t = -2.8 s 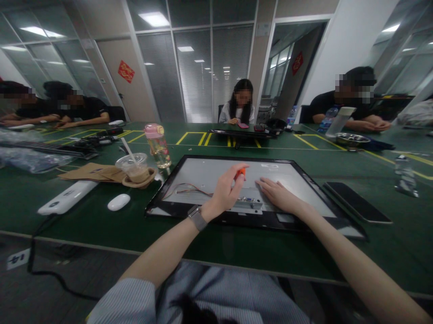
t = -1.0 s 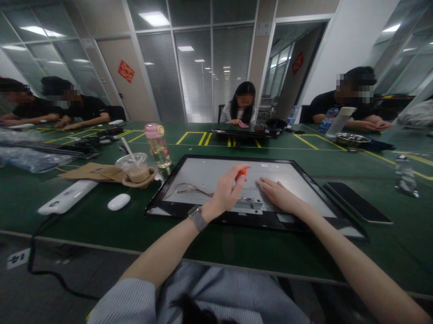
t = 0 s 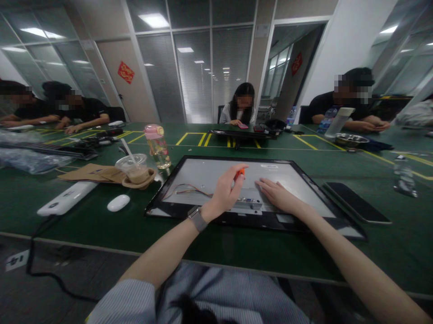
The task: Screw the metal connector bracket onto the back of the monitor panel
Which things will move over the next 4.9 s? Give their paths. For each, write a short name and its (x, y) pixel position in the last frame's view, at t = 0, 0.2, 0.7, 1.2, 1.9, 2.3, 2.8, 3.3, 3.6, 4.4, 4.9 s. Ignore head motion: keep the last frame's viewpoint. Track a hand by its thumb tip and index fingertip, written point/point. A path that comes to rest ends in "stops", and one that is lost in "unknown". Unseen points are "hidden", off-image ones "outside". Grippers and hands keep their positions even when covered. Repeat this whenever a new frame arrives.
left hand: (242, 176)/(249, 168) (240, 173)/(246, 167) (245, 174)/(246, 169) (238, 170)/(245, 165) (235, 168)/(242, 166) (233, 168)/(242, 166) (238, 168)/(241, 165) stops

